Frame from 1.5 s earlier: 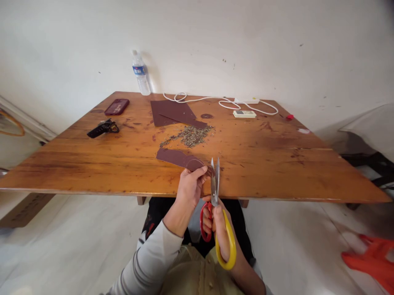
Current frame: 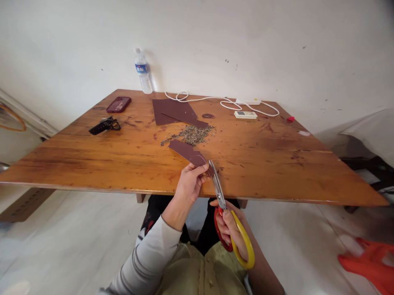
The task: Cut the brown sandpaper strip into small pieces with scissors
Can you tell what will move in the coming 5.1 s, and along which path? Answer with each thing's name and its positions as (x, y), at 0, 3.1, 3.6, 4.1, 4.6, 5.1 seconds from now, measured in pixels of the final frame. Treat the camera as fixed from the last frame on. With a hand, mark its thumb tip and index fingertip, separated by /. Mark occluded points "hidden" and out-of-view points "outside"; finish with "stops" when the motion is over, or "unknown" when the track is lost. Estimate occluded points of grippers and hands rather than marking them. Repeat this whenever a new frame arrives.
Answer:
large scissors with red and yellow handles: (223, 206) hidden (214, 207) (218, 210) (221, 210) (223, 211)
brown sandpaper strip: (190, 154) (183, 159) (185, 158) (189, 156) stops

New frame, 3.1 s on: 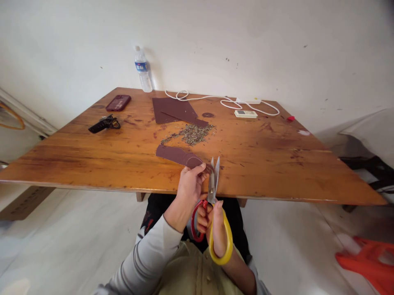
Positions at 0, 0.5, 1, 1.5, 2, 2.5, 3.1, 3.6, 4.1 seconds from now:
large scissors with red and yellow handles: hidden (214, 205) (218, 208) (221, 209) (223, 209) (225, 213) (223, 214) (221, 214) (218, 207)
brown sandpaper strip: (183, 157) (186, 157) (189, 155) (190, 155) (191, 154) (187, 152) stops
left hand: (209, 163)/(198, 170) (211, 163)/(201, 168) (213, 165)/(201, 170) (214, 167)/(204, 169) (213, 166)/(205, 167) (209, 162)/(202, 165) (208, 161)/(202, 164) (207, 160)/(199, 164) (207, 160)/(199, 165)

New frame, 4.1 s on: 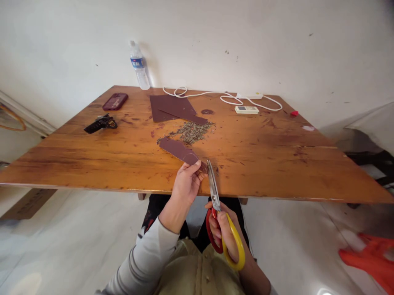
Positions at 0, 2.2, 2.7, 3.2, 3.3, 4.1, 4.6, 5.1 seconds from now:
large scissors with red and yellow handles: (217, 208) (221, 206) (225, 206) (230, 204) (231, 204) (231, 202) (233, 203) (235, 205)
left hand: (204, 160)/(196, 165) (207, 163)/(200, 164) (208, 163)/(201, 164) (209, 165)/(203, 167) (210, 165)/(204, 167) (209, 163)/(202, 165) (209, 165)/(204, 166) (210, 166)/(206, 167)
right hand: (218, 207)/(205, 209) (213, 209)/(209, 207) (223, 211)/(213, 208) (224, 209)/(220, 208) (224, 210)/(221, 209) (225, 208)/(221, 207) (227, 207)/(223, 209) (231, 211)/(224, 208)

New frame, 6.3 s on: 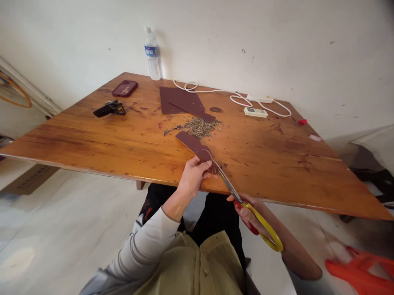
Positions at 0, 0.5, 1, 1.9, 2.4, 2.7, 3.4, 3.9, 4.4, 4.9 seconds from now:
left hand: (218, 160)/(212, 163) (218, 160)/(212, 164) (217, 161)/(212, 164) (215, 157)/(208, 159) (214, 159)/(209, 158) (214, 158)/(207, 160) (213, 159)/(207, 157) (214, 158)/(208, 158) (214, 158)/(208, 158) (216, 160)/(210, 160)
right hand: (235, 207)/(227, 202) (229, 206)/(230, 204) (231, 204)/(230, 205) (226, 206)/(223, 203) (226, 205)/(223, 204) unknown

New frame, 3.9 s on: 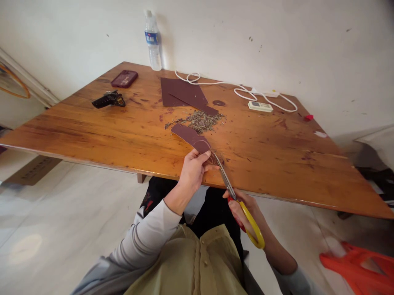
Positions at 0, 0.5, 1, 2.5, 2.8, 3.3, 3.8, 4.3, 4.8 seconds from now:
brown sandpaper strip: (193, 138) (193, 139) (196, 140) (196, 132) (196, 130) stops
left hand: (217, 152)/(210, 152) (217, 151)/(210, 152) (219, 154)/(213, 154) (215, 147)/(209, 151) (215, 147)/(210, 151) (212, 147)/(208, 149) (212, 145)/(207, 148) (213, 144)/(206, 146) (215, 143)/(208, 145)
right hand: (226, 199)/(223, 199) (227, 204)/(223, 198) (229, 202)/(228, 198) (229, 199)/(226, 199) (230, 199)/(230, 200) (231, 193)/(223, 203) unknown

